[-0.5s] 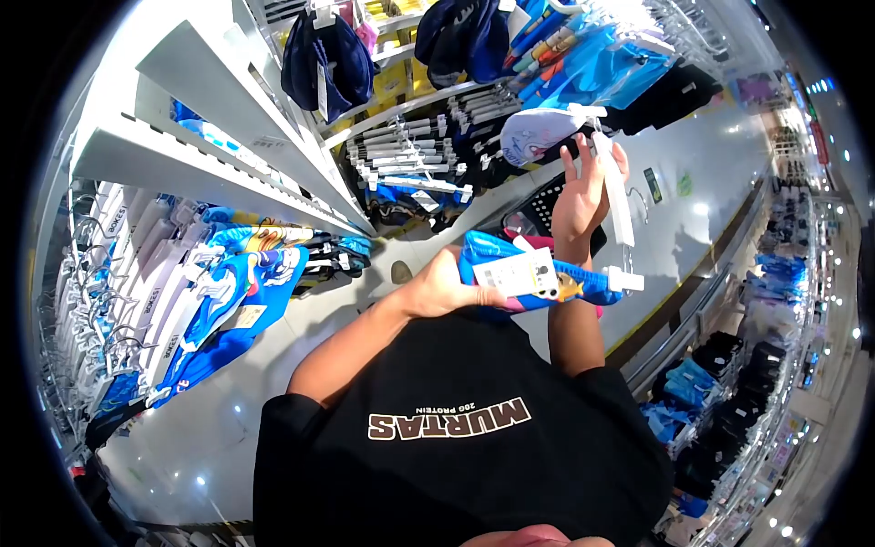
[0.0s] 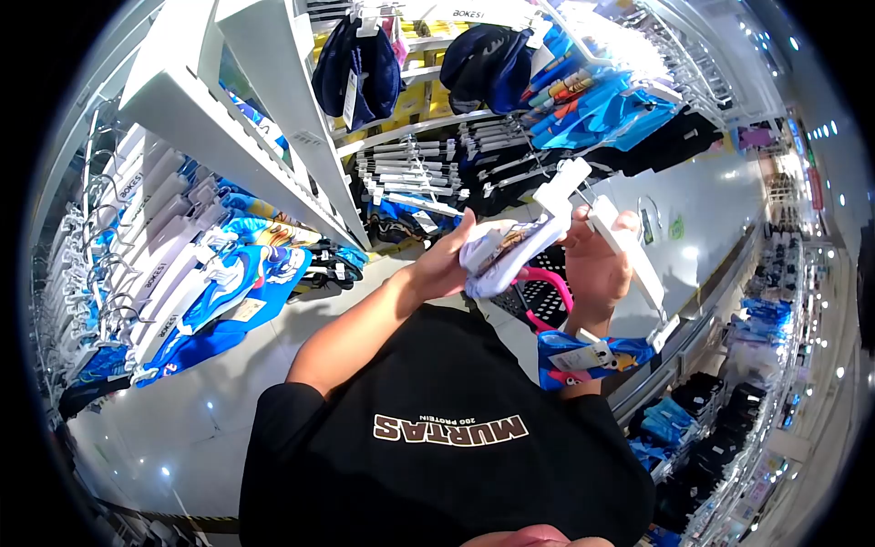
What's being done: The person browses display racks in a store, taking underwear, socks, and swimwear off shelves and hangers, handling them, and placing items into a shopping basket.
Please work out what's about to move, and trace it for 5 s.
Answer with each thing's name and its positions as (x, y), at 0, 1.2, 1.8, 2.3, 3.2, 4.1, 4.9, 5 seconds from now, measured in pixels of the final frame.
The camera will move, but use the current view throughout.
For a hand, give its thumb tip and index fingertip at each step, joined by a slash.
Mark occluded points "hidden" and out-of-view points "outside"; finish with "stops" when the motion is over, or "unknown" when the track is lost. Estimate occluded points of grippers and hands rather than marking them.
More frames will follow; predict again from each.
white clip hanger with blue and white cartoon swim caps: (618, 246) (604, 248) (565, 190) (537, 77) (469, 24) (473, 13) stops
light blue shark swim trunks on hanger: (632, 120) (632, 120) (632, 120) (632, 120) (632, 120) (610, 116) (639, 233) (642, 235)
left hand: (467, 207)/(521, 225) (417, 203)/(468, 193) (425, 215)/(450, 207) (428, 215)/(436, 199) (448, 260)/(453, 260) (551, 267)/(543, 257) (648, 213)/(641, 215) (660, 219)/(654, 214)
right hand: (628, 258)/(619, 215) (589, 189)/(585, 192) (560, 223)/(572, 216) (566, 100)/(579, 74) (550, 81)/(564, 56) (668, 97)/(683, 87) (674, 194)/(680, 190) (674, 195)/(680, 191)

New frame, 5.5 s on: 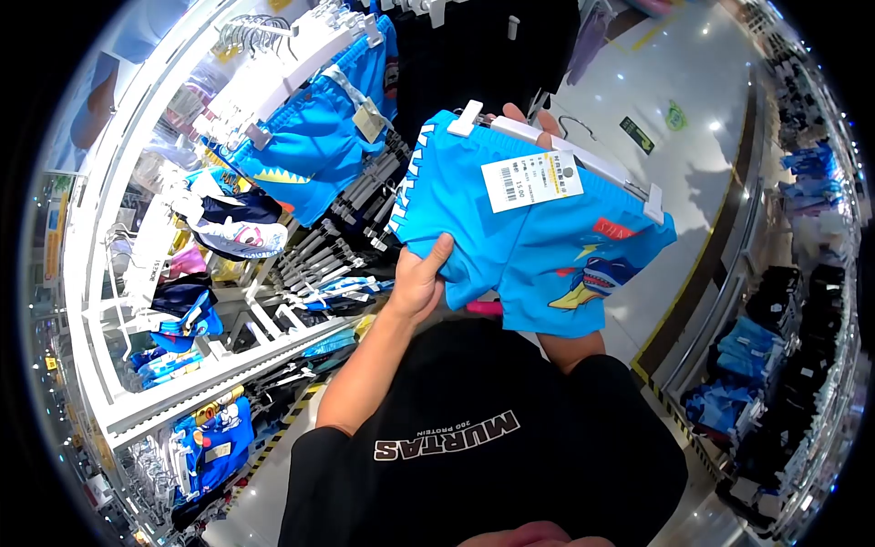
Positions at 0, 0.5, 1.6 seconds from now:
light blue shark swim trunks on hanger: (530, 226) (542, 242) (455, 221)
left hand: (446, 233)/(453, 213) (471, 288)/(437, 225) (404, 266)/(388, 232)
right hand: (506, 161)/(520, 144) (513, 147)/(521, 125) (523, 174)/(532, 152)

